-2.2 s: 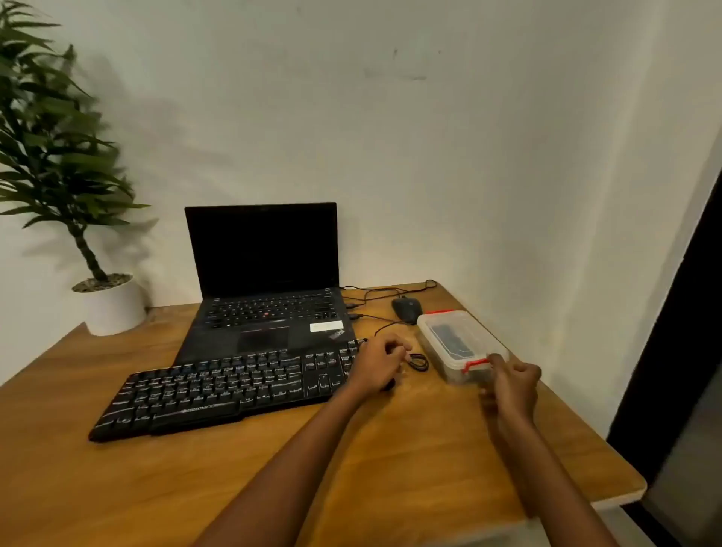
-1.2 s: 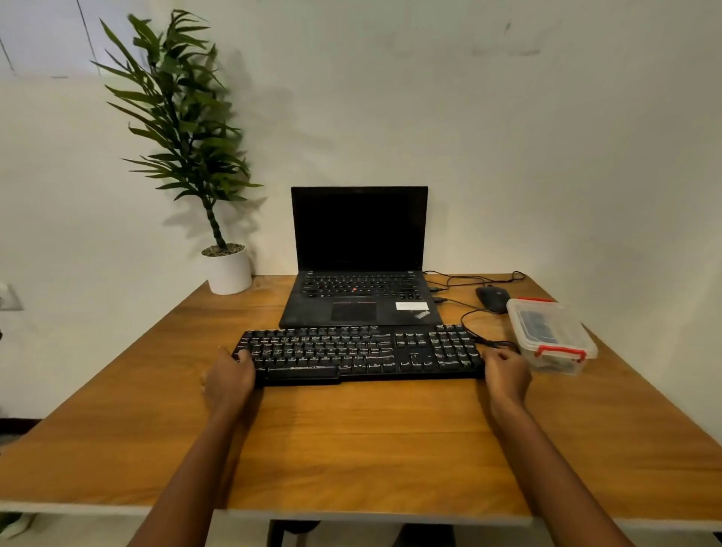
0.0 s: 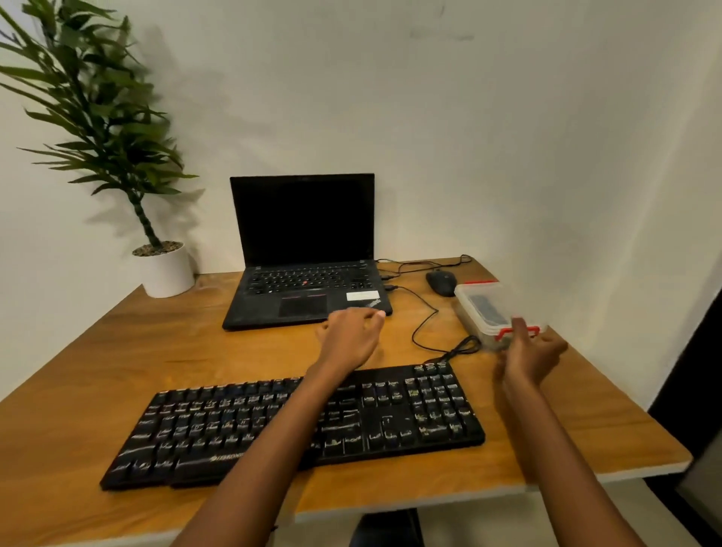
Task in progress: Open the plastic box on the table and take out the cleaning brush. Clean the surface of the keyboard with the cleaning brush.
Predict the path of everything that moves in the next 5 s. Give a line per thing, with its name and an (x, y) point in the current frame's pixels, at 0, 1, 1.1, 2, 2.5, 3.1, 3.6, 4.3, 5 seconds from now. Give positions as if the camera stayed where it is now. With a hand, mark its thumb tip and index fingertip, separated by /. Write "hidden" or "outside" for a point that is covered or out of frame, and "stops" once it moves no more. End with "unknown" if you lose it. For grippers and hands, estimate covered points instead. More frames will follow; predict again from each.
clear plastic box with red latches: (493, 320) (472, 330) (471, 331) (467, 327) (470, 322) (448, 329) stops
clear plastic lid: (495, 308) (474, 323) (472, 324) (482, 290) (514, 319) (520, 324) stops
black cleaning brush: hidden hidden hidden (456, 329) (456, 329) (454, 330) (444, 294) (391, 392) (447, 369)
left hand: (378, 308)/(379, 309) (427, 296)/(429, 310) (417, 298)/(422, 310) (412, 306)/(413, 297) (431, 320)/(427, 307) (411, 321)/(411, 307) (376, 317)/(378, 304) (392, 388)/(384, 363) (428, 366)/(430, 374)
right hand: (512, 315)/(541, 331) (516, 331)/(517, 326) (518, 334)/(516, 329) (514, 286)/(502, 293) (545, 333)/(554, 346) (441, 322)/(440, 315) (439, 312)/(443, 276) (374, 406)/(394, 357) (457, 372)/(446, 353)

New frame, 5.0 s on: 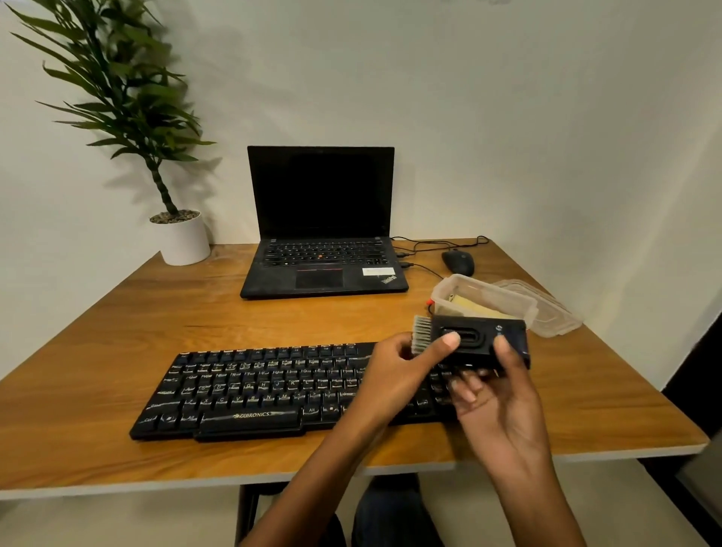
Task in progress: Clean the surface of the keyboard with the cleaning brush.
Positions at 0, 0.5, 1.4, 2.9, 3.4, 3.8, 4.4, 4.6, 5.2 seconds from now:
black external keyboard: (310, 389) (314, 388) (294, 392) stops
black cleaning brush: (472, 342) (585, 367) (437, 318) (463, 329) (443, 314) (444, 319) (461, 327) (463, 327) (441, 321)
left hand: (454, 337)/(455, 345) (424, 377)/(407, 326) (402, 385)/(395, 338) stops
right hand: (486, 343)/(472, 326) (624, 354)/(588, 343) (421, 329)/(427, 292) (461, 352)/(447, 314) (433, 335)/(433, 296) (431, 335)/(434, 297) (449, 342)/(450, 302) (452, 343)/(452, 304) (428, 335)/(433, 298)

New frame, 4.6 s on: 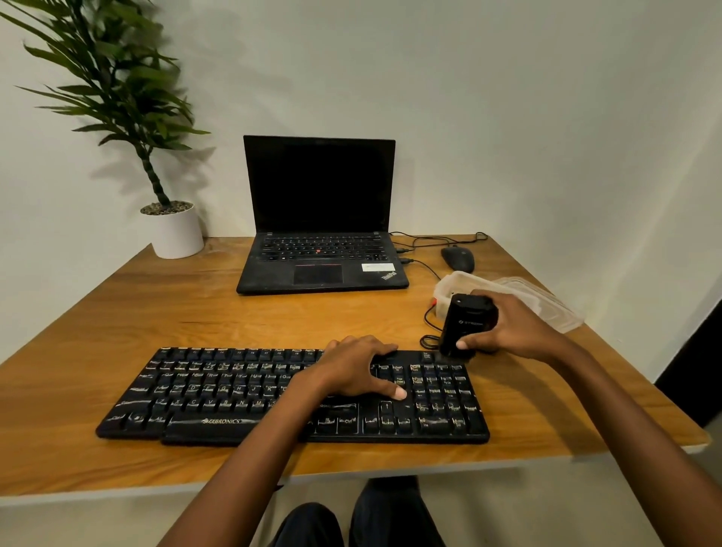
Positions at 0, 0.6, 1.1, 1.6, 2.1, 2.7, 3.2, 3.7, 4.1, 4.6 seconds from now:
black cleaning brush: (467, 326) (445, 320) (484, 317) (484, 336) (482, 335) (487, 335) (501, 359) (511, 379) (464, 319) (462, 308)
right hand: (456, 343)/(457, 303) (432, 334)/(437, 297) (466, 322)/(485, 301) (466, 331)/(486, 307) (459, 335)/(484, 309) (466, 334)/(489, 311) (478, 353)/(501, 329) (484, 369)/(497, 358) (441, 324)/(460, 301) (439, 308)/(455, 294)

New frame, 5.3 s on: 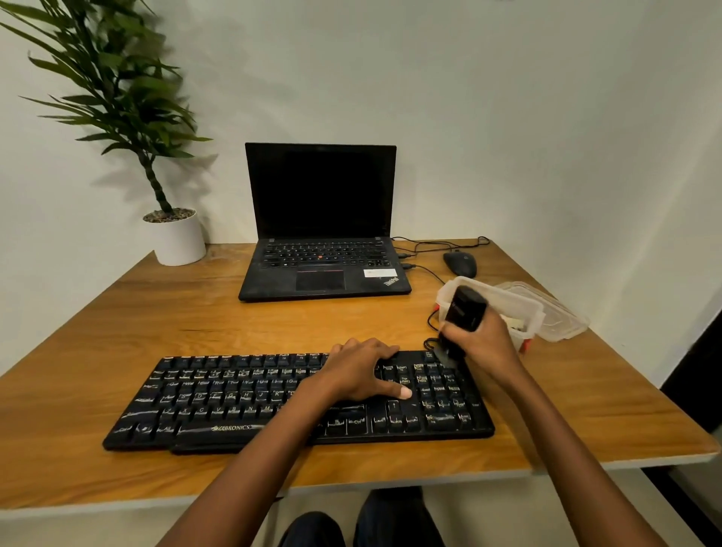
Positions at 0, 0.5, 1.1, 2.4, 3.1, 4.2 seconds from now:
black cleaning brush: (458, 323) (461, 329) (461, 322) (460, 337) (475, 348) (495, 388)
right hand: (441, 323)/(451, 305) (439, 332)/(454, 312) (438, 329)/(455, 311) (435, 347)/(450, 333) (451, 353)/(461, 338) (465, 390)/(479, 378)

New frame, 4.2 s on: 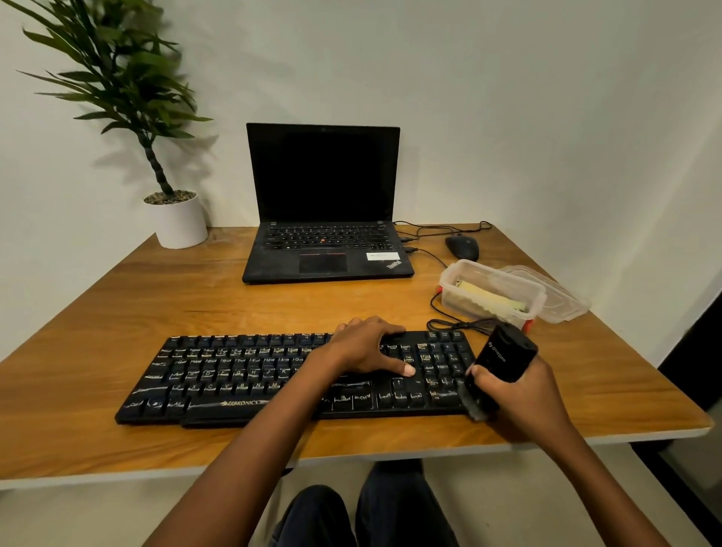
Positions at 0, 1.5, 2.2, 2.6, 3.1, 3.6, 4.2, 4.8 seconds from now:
black cleaning brush: (498, 365) (481, 337) (449, 300) (445, 300) (450, 312) (441, 298) (456, 323) (454, 329)
right hand: (468, 368)/(482, 356) (455, 346)/(468, 337) (430, 306)/(445, 292) (426, 307)/(441, 291) (427, 321)/(440, 306) (422, 309)/(437, 292) (433, 330)/(448, 319) (429, 338)/(444, 324)

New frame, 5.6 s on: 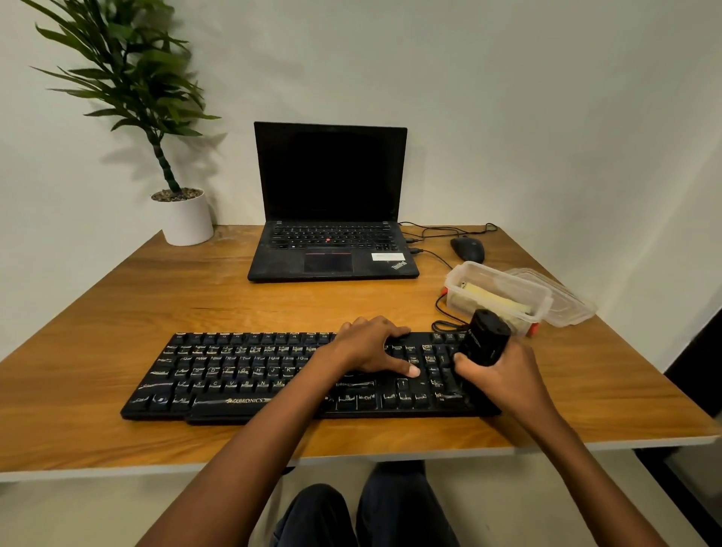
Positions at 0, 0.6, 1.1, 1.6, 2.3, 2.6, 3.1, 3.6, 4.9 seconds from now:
black cleaning brush: (481, 346) (451, 308) (477, 345) (481, 355) (432, 308) (440, 309) (443, 311) (441, 312) (445, 318)
right hand: (450, 355)/(464, 342) (430, 313)/(446, 299) (447, 355)/(464, 344) (445, 369)/(461, 350) (411, 317)/(423, 297) (417, 318)/(429, 303) (418, 323)/(430, 308) (428, 337)/(425, 309) (446, 344)/(443, 328)

